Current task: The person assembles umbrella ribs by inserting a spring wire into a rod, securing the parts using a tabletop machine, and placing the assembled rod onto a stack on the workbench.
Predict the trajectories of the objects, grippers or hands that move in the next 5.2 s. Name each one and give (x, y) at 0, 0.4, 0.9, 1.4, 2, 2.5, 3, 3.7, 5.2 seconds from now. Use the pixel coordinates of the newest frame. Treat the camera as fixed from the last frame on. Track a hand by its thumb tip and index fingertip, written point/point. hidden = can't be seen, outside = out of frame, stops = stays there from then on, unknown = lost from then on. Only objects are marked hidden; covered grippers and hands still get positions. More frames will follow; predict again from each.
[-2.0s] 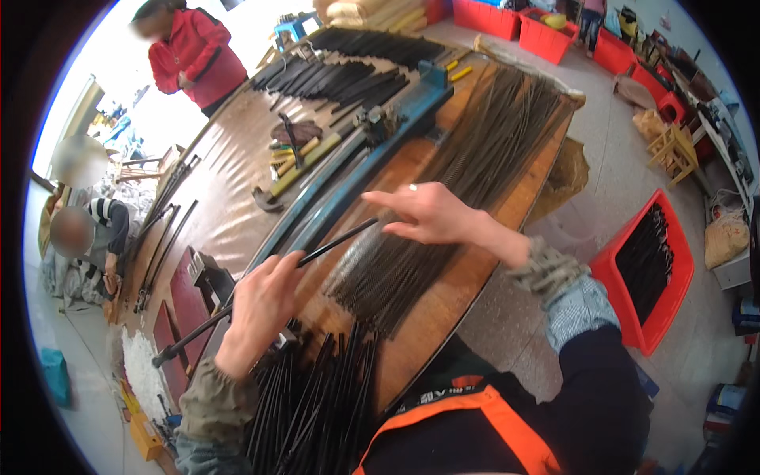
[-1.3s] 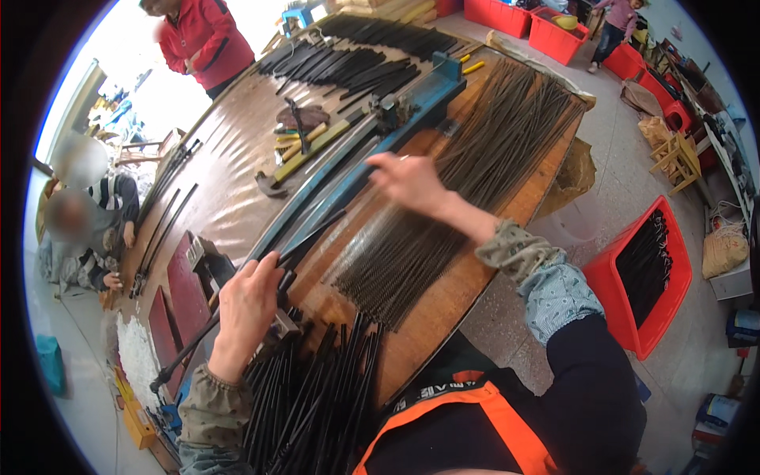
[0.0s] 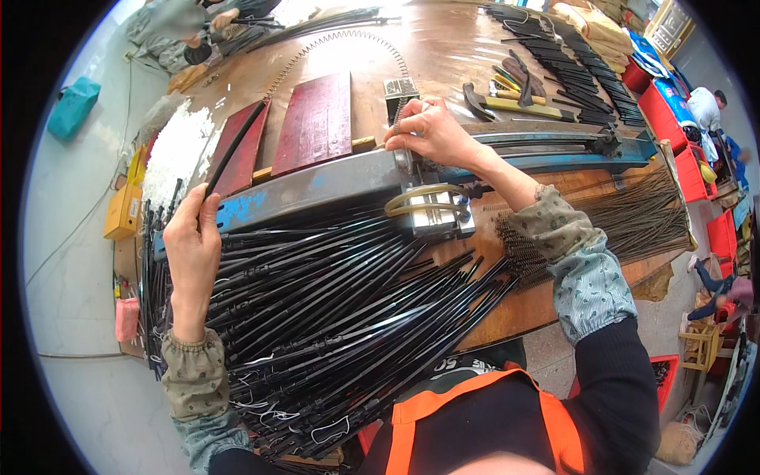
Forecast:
black umbrella rod: (199, 208) (215, 209) (310, 164) (316, 168) (298, 178) (266, 140) (313, 61) stops
black umbrella rod: hidden hidden hidden hidden hidden hidden hidden (417, 292) (331, 192)
long coiled spring: (344, 33) (404, 127) (511, 137) hidden hidden hidden hidden hidden hidden
long coiled spring: hidden hidden hidden hidden hidden hidden hidden (596, 229) (565, 171)
left hand: (214, 194)/(207, 185) (244, 182)/(239, 174) (381, 150)/(370, 149) (381, 154)/(374, 149) (368, 153)/(364, 147) (322, 155)/(327, 144) (404, 279)/(399, 277) (434, 283)/(435, 269) (428, 189)/(442, 168)
right hand: (388, 146)/(388, 139) (491, 124)/(490, 125) (569, 133)/(573, 132) (553, 149)/(547, 130) (485, 197)/(481, 184) (529, 202)/(526, 192) (490, 234)/(488, 228) (506, 265)/(495, 248) (537, 182)/(532, 165)

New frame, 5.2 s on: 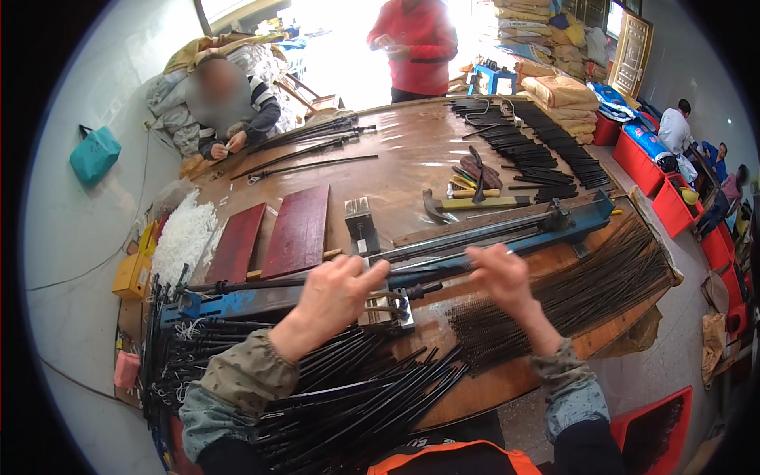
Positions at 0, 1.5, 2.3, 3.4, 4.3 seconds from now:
black umbrella rod: (303, 281) (266, 275) (307, 278) (251, 244) (294, 159)
long coiled spring: (499, 255) (422, 243) (446, 242) hidden hidden
left hand: (374, 282)/(384, 266) (282, 284)/(280, 279) (345, 264)/(336, 266) (304, 255)/(302, 252) (387, 370)/(393, 353)
right hand: (476, 269)/(466, 255) (492, 221)/(490, 220) (508, 229)/(504, 221) (460, 326)/(457, 308) (454, 338)/(455, 325)

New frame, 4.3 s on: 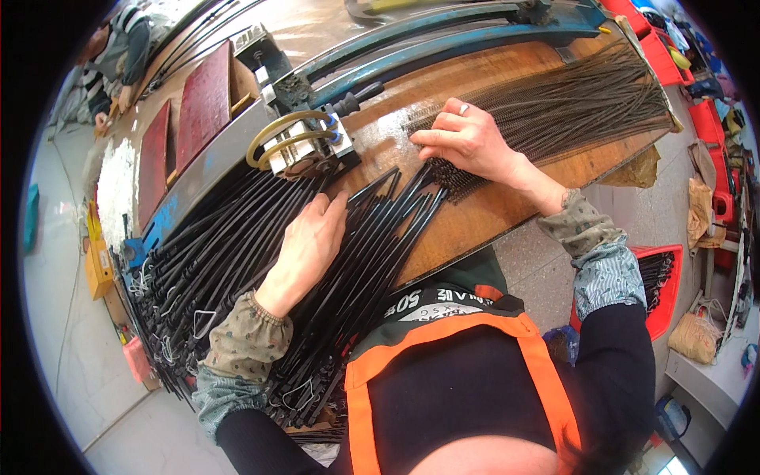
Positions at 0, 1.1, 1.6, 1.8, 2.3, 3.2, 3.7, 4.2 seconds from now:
black umbrella rod: (315, 232) (374, 63) (383, 60) (341, 65) (216, 134) (108, 183) (96, 231) (122, 228)
long coiled spring: (522, 119) (594, 95) (609, 86) (574, 88) (503, 68) outside outside (155, 32)
left hand: (345, 217)/(346, 193) (424, 83)/(451, 53) (429, 74)/(446, 54) (403, 74)/(414, 57) (295, 103)/(300, 75) (121, 161)/(114, 151) (100, 224)/(96, 219) (128, 214)/(121, 208)
right hand: (422, 156)/(418, 137) (528, 70)/(540, 38) (536, 68)/(546, 46) (523, 68)/(527, 49) (476, 73)/(473, 63) (348, 37)/(352, 42) (249, 70)/(250, 71) (251, 106)/(249, 100)

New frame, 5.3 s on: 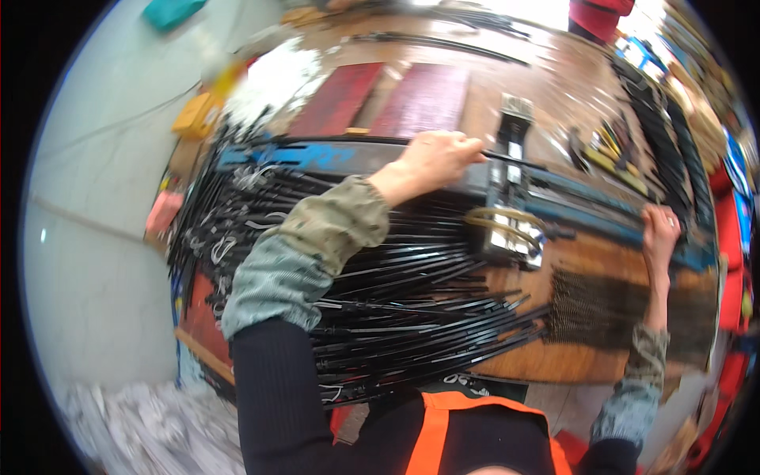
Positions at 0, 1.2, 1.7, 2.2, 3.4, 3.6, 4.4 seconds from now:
black umbrella rod: (410, 142) (411, 154) (389, 138) hidden hidden hidden hidden
black umbrella rod: hidden hidden hidden (415, 318) (462, 286) (466, 290) (613, 229)
long coiled spring: hidden hidden hidden hidden (631, 329) (628, 327) (668, 325)
left hand: (475, 159)/(469, 153) (471, 168)/(462, 166) (449, 144)/(442, 140) (453, 311)/(455, 303) (488, 296)/(508, 280) (490, 299)/(507, 284) (615, 258)/(630, 252)
right hand: (648, 212)/(649, 210) (557, 247)/(562, 234) (547, 296)/(557, 259) (561, 278)/(567, 274) (570, 299)/(571, 294) (567, 304)/(569, 296) (664, 303)/(679, 290)

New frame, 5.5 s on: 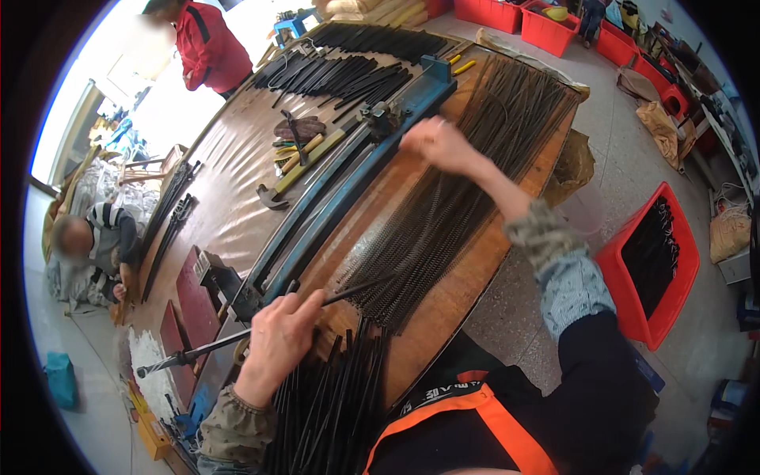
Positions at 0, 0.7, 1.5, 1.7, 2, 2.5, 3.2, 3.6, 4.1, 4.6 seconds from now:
black umbrella rod: (273, 325) (308, 323) (304, 343) (305, 343) (303, 344) (304, 345) (284, 341) (231, 355) (141, 392) (169, 425)
long coiled spring: (437, 196) (479, 199) (493, 213) (503, 218) (503, 221) (500, 221) (470, 214) (410, 216) (192, 212) (154, 264)
left hand: (309, 313)/(317, 293) (340, 317)/(347, 294) (338, 330)/(344, 307) (339, 330)/(344, 307) (339, 330)/(345, 308) (337, 330)/(344, 308) (311, 325)/(310, 299) (255, 337)/(252, 311) (150, 377)/(137, 366) (179, 410)/(168, 400)
right hand: (402, 151)/(403, 148) (480, 96)/(481, 80) (463, 98)/(464, 96) (462, 95)/(458, 90) (458, 100)/(458, 101) (460, 105)/(457, 85) (458, 113)/(463, 91) (339, 269)/(328, 253) (266, 255)/(267, 253) (225, 313)/(227, 307)

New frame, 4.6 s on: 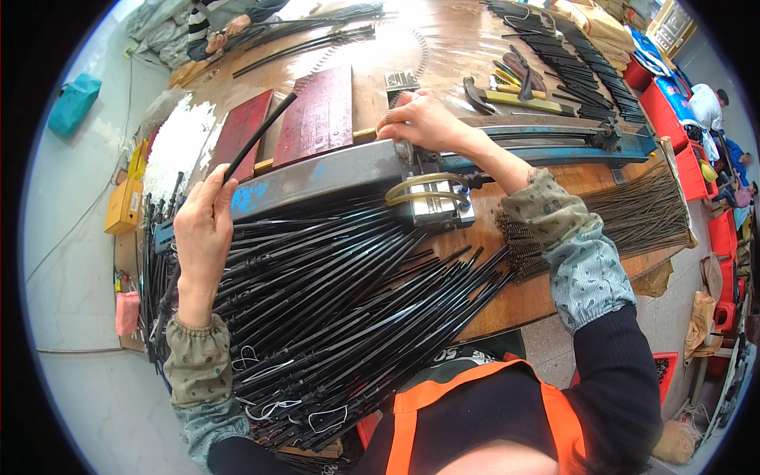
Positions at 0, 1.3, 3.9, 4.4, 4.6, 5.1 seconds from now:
black umbrella rod: (216, 188) (313, 155) (289, 71) stops
long coiled spring: (380, 26) (502, 133) hidden hidden hidden hidden
left hand: (228, 183)/(224, 163) (382, 147)/(373, 146) unknown
right hand: (380, 135)/(380, 132) (562, 136)/(558, 123) (513, 243)/(515, 237) (509, 246)/(512, 240) (508, 248)/(512, 243) (514, 237)/(522, 231)

